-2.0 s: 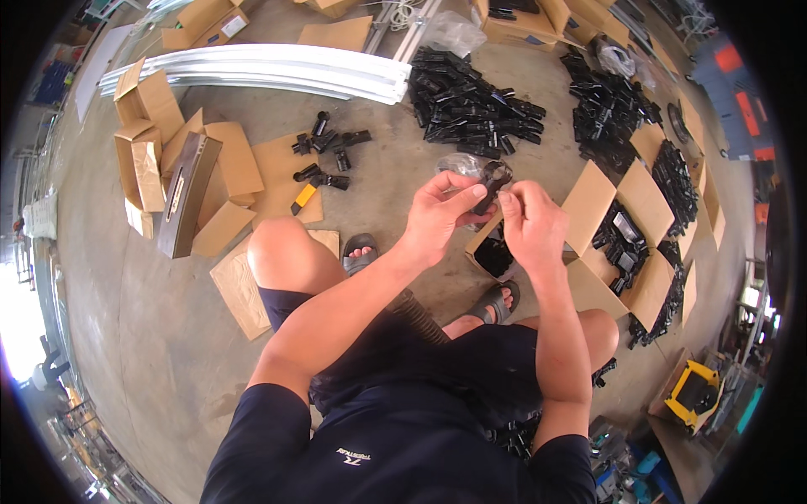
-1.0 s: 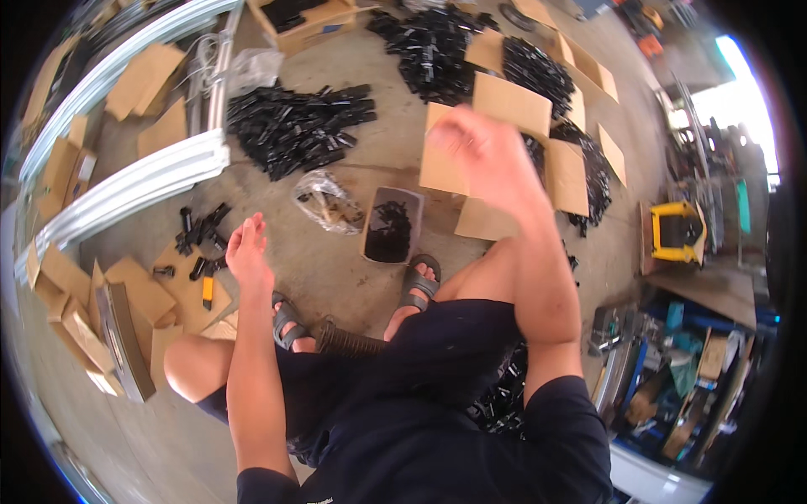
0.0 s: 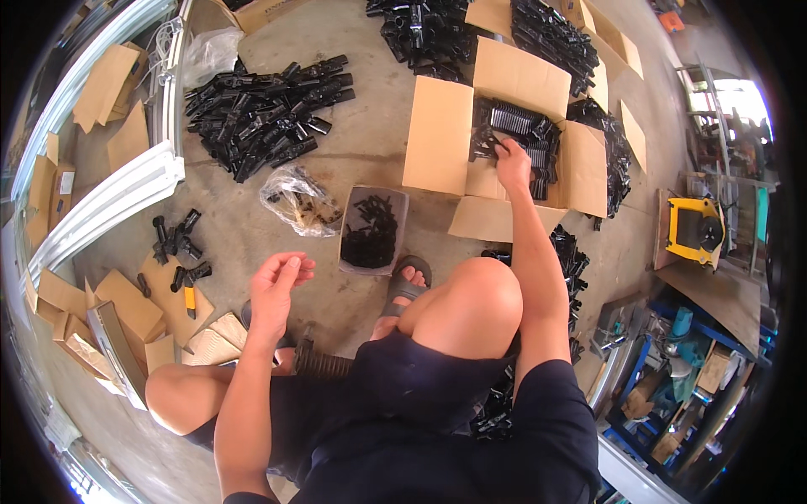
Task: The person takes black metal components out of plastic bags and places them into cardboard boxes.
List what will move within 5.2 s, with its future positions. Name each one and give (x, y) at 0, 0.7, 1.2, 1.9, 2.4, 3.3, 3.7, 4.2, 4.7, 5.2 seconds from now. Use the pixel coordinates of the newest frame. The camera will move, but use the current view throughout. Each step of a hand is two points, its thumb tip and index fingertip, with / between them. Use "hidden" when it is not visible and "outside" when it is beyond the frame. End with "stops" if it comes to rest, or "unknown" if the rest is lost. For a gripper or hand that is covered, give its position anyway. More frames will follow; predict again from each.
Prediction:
black metal pipe clamp: (487, 144) (250, 266) (252, 283) (259, 281) (259, 281) (259, 283) (258, 280) (261, 281) (266, 286) (220, 270)
left hand: (295, 259)/(304, 256) (223, 254)/(249, 241) (261, 294)/(254, 251) (248, 280)/(262, 255) (251, 284)/(262, 255) (272, 305)/(257, 258) (276, 302)/(273, 272) (279, 303)/(274, 271) (278, 308)/(278, 278) (228, 299)/(227, 272)
right hand: (498, 146)/(501, 143) (283, 264)/(285, 251) (256, 263)/(272, 256) (270, 275)/(271, 256) (261, 286)/(259, 265) (263, 305)/(252, 272) (261, 304)/(249, 267) (258, 307)/(247, 272) (256, 302)/(252, 272) (348, 180)/(366, 185)

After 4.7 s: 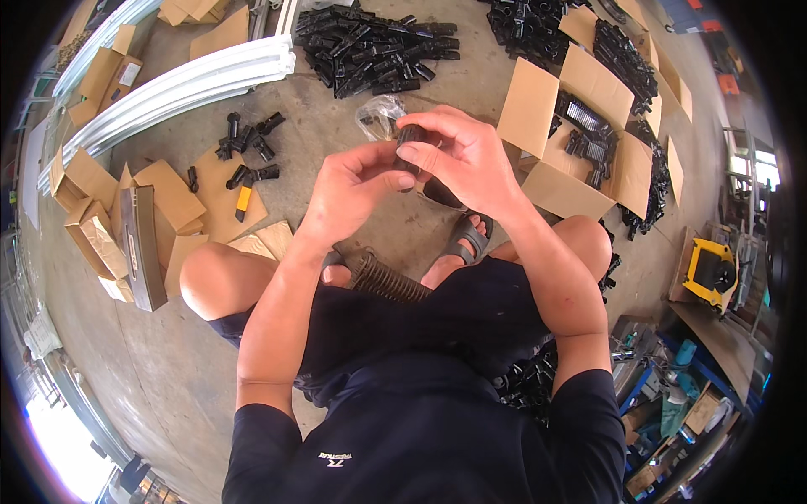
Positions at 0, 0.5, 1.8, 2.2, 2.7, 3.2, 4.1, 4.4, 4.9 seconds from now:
black metal pipe clamp: (409, 149) (360, 125) (382, 126) (382, 128) (385, 125) (385, 134) stops
small black bolt: hidden hidden (451, 122) (427, 132) (417, 117) hidden hidden hidden hidden
left hand: (408, 176)/(412, 152) (359, 154)/(363, 132) (385, 143)/(353, 90) (383, 147)/(360, 94) (384, 147)/(360, 87) (387, 150)/(373, 88) (388, 151)/(377, 101) stops
right hand: (405, 152)/(402, 131) (456, 116)/(467, 126) (451, 106)/(445, 106) (422, 118)/(413, 120) (418, 117)/(409, 114) (403, 132)/(398, 122) (396, 138)/(393, 129) stops

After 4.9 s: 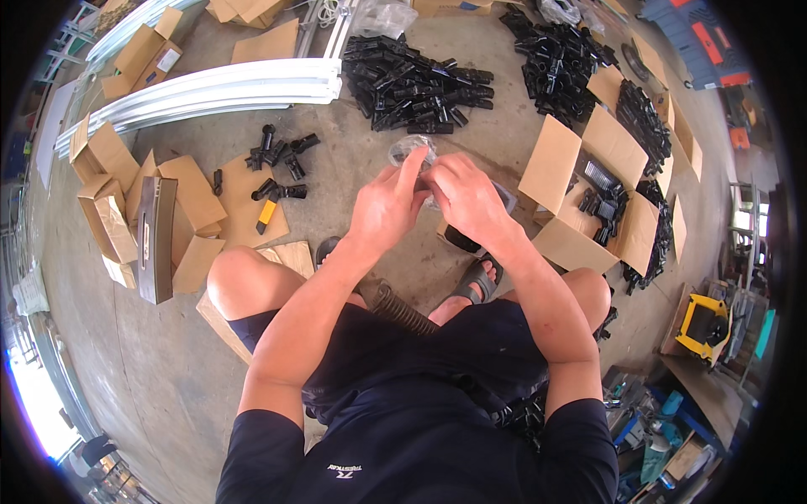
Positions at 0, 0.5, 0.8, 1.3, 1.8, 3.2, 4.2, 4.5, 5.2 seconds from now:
black metal pipe clamp: (422, 179) (429, 170) (429, 173) (435, 175) (432, 183) (432, 184) (415, 169) (406, 166) (406, 154)
left hand: (418, 195)/(422, 149) (427, 186)/(411, 149) (429, 189)/(418, 160) (426, 196)/(415, 163) (422, 206)/(410, 171) (417, 194)/(418, 177) (401, 173)/(405, 168) (390, 169)/(398, 167) (392, 154)/(397, 154)
right hand: (434, 184)/(431, 181) (448, 191)/(447, 141) (448, 184)/(440, 152) (451, 193)/(457, 140) (448, 205)/(463, 146) (449, 189)/(445, 147) (424, 183)/(429, 180) (436, 177)/(435, 175) (425, 163)/(423, 153)

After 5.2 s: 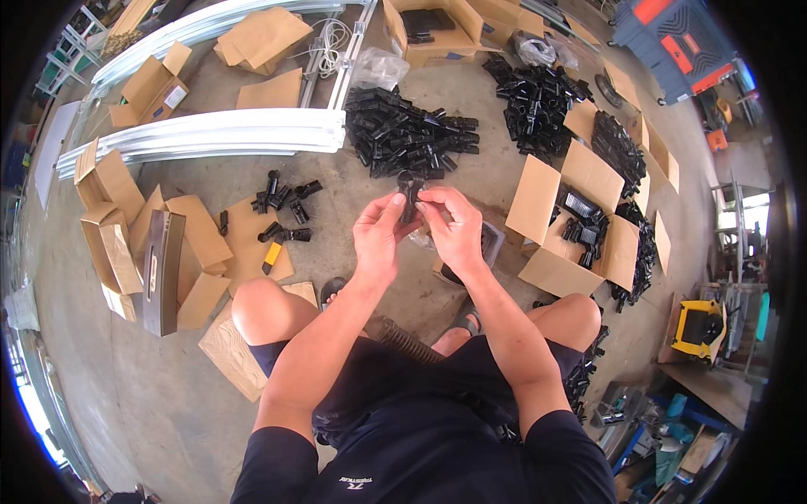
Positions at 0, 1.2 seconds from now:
black metal pipe clamp: (409, 198) (434, 193)
left hand: (397, 198)/(400, 198) (423, 195)/(428, 195)
right hand: (425, 205)/(424, 196) (438, 196)/(446, 199)

